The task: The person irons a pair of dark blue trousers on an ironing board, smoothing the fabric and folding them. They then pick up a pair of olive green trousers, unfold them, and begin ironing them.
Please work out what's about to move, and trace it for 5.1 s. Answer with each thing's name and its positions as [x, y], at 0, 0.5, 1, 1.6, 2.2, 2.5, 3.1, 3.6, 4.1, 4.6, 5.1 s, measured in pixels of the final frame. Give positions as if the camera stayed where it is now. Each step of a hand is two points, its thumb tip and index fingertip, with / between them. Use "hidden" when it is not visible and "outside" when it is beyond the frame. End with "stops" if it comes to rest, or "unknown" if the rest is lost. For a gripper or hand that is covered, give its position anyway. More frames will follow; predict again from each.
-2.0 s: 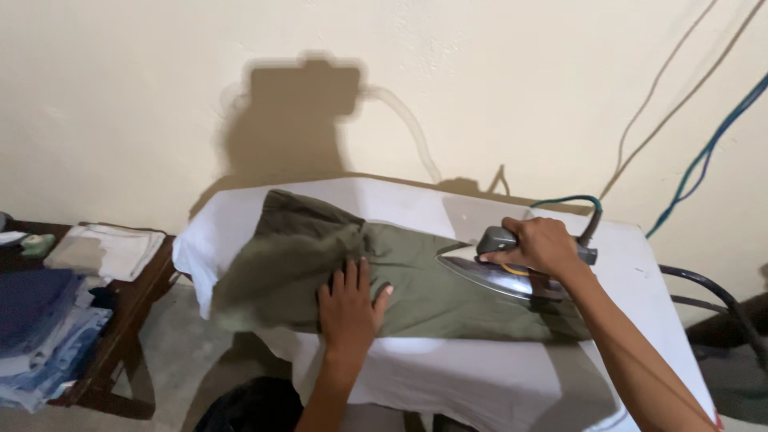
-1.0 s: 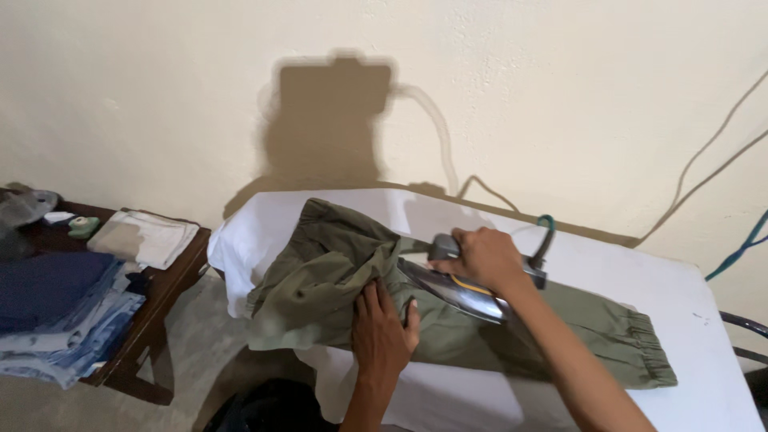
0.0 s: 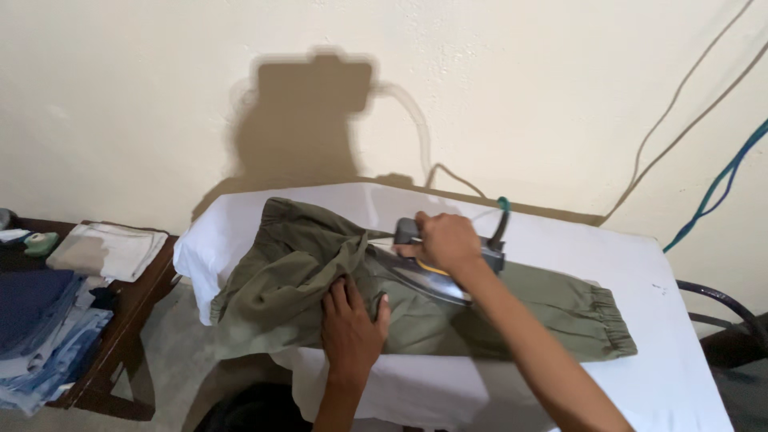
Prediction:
grey and chrome clothes iron: [434, 264] [544, 278] [460, 280] [539, 291] [466, 311] [522, 295] [547, 336] [434, 315] [533, 320] [450, 332] [344, 346]
left hand: [385, 298]/[346, 275] [387, 300]/[346, 274] [396, 300]/[354, 274] [366, 296]/[379, 277] [394, 356]/[395, 334] [423, 357]/[422, 340] [412, 357]/[396, 334] [310, 273]/[307, 237] [282, 262]/[270, 232] [237, 313]/[225, 294] [221, 324]/[193, 287]
right hand: [395, 253]/[425, 229] [502, 272]/[535, 248] [419, 275]/[452, 255] [497, 292]/[530, 266] [423, 310]/[463, 283] [478, 288]/[513, 268] [500, 329]/[541, 311] [387, 315]/[428, 287] [484, 313]/[521, 290] [399, 337]/[436, 299] [284, 353]/[325, 317]

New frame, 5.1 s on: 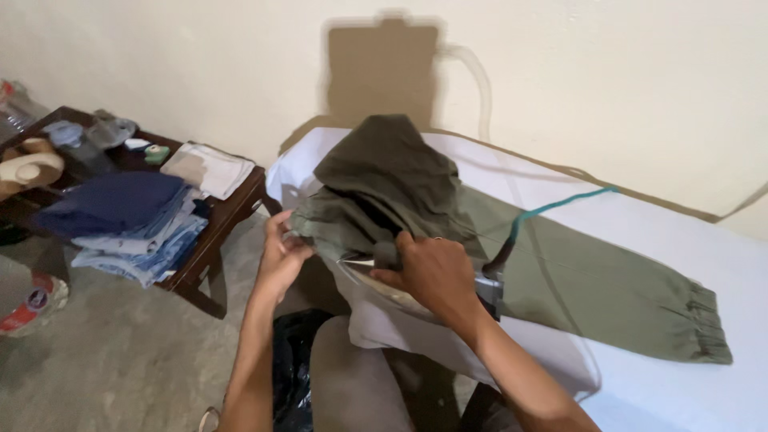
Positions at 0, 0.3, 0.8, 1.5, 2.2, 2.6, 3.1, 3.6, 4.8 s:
grey and chrome clothes iron: [426, 282] [501, 289] [586, 302] [582, 292] [532, 228] [559, 234] [638, 295] [642, 341] [668, 269]
left hand: [312, 247]/[292, 211] [363, 270]/[350, 258] [464, 314]/[458, 281] [472, 294]/[455, 290] [501, 284]/[468, 240] [499, 286]/[470, 241] [488, 283]/[471, 243] [484, 279]/[473, 243] [564, 300]/[529, 252]
right hand: [372, 277]/[411, 253] [445, 282]/[488, 277] [529, 287]/[574, 277] [529, 286]/[576, 274] [478, 216]/[518, 202] [504, 225]/[543, 204] [581, 295]/[627, 277] [581, 339]/[635, 329] [599, 245]/[648, 242]

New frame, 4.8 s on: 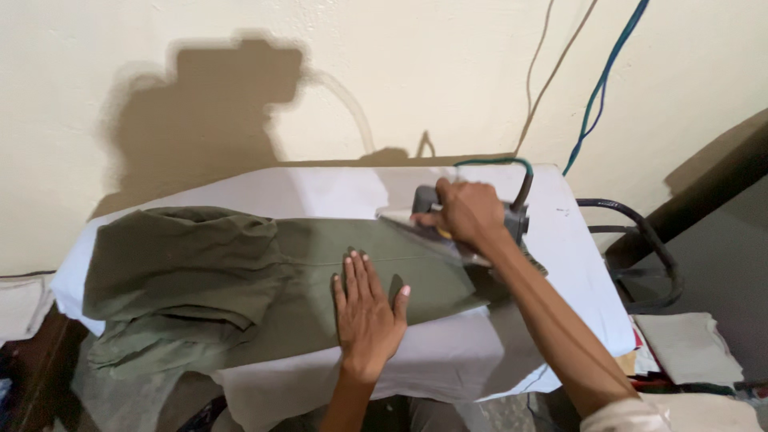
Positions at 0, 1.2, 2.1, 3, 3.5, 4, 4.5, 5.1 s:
grey and chrome clothes iron: [458, 228] [401, 230] [471, 191] [538, 211] stops
olive green trousers: [318, 282] [318, 282] [318, 282] [323, 280] [287, 303] [308, 282] [322, 288] [326, 279]
left hand: [405, 286]/[361, 255] [337, 286]/[309, 262] [336, 293]/[306, 268] [98, 273]/[85, 290] [240, 228]/[242, 235] [357, 315]/[341, 299] [351, 345]/[336, 305] [148, 283]/[116, 294]
right hand: [416, 222]/[451, 202] [376, 242]/[406, 212] [429, 185]/[461, 162] [452, 284]/[448, 236] [463, 278]/[466, 241] [446, 276]/[443, 253] [397, 275]/[412, 240] [496, 235]/[514, 243]

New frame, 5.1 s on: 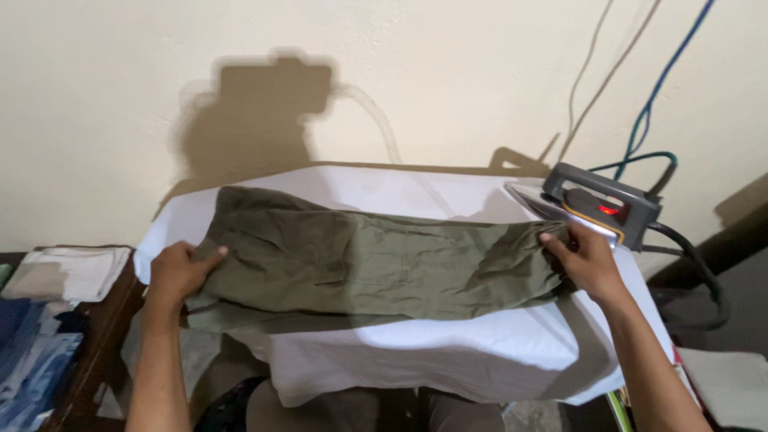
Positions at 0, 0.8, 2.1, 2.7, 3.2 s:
left hand: [226, 253]/[198, 260] [204, 202]/[223, 207] [314, 247]/[287, 224] [427, 317]/[397, 244] [430, 318]/[399, 244]
right hand: [544, 237]/[562, 246] [599, 230]/[595, 222] [516, 270]/[519, 239] [516, 225]/[516, 219] [522, 224]/[517, 208]

